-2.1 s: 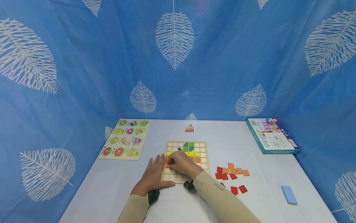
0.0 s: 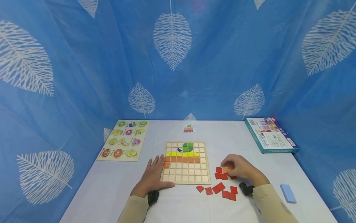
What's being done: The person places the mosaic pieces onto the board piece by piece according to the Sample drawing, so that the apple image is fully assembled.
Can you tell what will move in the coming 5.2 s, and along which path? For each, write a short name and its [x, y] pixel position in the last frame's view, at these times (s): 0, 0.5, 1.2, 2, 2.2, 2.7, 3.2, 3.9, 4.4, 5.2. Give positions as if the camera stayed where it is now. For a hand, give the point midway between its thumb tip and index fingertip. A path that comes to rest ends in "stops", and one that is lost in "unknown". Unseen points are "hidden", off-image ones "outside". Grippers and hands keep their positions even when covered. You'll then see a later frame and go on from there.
orange square tile: [225, 170] [225, 168] [219, 162] [194, 160] [188, 161] [174, 165] stops
right hand: [225, 171] [225, 170] [218, 163] [195, 161] [189, 162] [174, 166] [173, 167] [189, 163] [215, 163] [231, 166]

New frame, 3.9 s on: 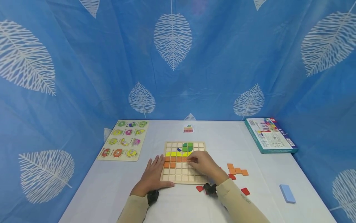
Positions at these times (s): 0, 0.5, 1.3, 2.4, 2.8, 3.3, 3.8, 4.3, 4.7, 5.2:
orange square tile: [230, 166] [230, 166] [230, 166] [228, 163] [219, 160] [202, 160] [182, 163] [178, 165] stops
right hand: [189, 163] [215, 163] [230, 166] [228, 165] [219, 162] [202, 161] [182, 165] [178, 167] [181, 164] [205, 155]

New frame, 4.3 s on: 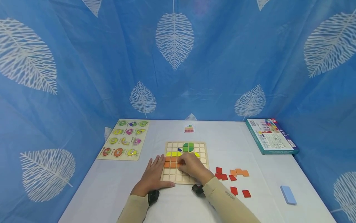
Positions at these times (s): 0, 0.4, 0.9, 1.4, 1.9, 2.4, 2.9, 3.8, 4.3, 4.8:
orange square tile: [233, 172] [233, 172] [233, 172] [233, 172] [233, 172] [232, 170] [223, 165] [186, 167] stops
right hand: [179, 167] [182, 164] [206, 155] [225, 162] [233, 172] [232, 171] [222, 166] [186, 167] [185, 168] [196, 162]

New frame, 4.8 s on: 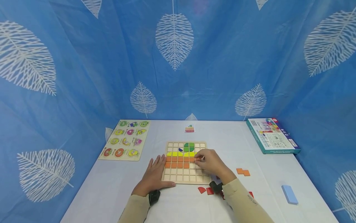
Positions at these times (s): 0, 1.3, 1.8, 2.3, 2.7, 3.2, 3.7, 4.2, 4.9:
orange square tile: [240, 171] [239, 170] [237, 169] [221, 164] [205, 162] [192, 166] stops
right hand: [196, 162] [238, 172] [237, 171] [221, 165] [205, 164] [193, 167] [193, 165] [218, 160] [244, 173]

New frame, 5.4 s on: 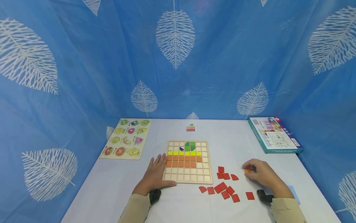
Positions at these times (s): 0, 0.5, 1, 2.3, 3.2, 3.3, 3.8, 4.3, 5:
orange square tile: [247, 171] [242, 168] [222, 164] [199, 165] stops
right hand: [246, 172] [239, 170] [220, 166] [198, 166] [205, 169] [207, 171] [219, 175] [222, 170] [221, 170]

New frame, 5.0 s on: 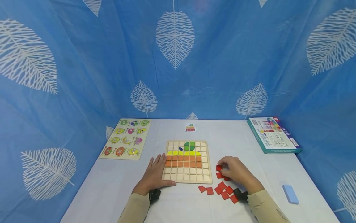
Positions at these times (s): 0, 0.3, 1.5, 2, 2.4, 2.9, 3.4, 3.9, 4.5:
red square tile: [219, 168] [213, 166] [170, 170] stops
right hand: [221, 170] [215, 168] [171, 172] [169, 171] [169, 171] [183, 170] [216, 167] [219, 177] [218, 175]

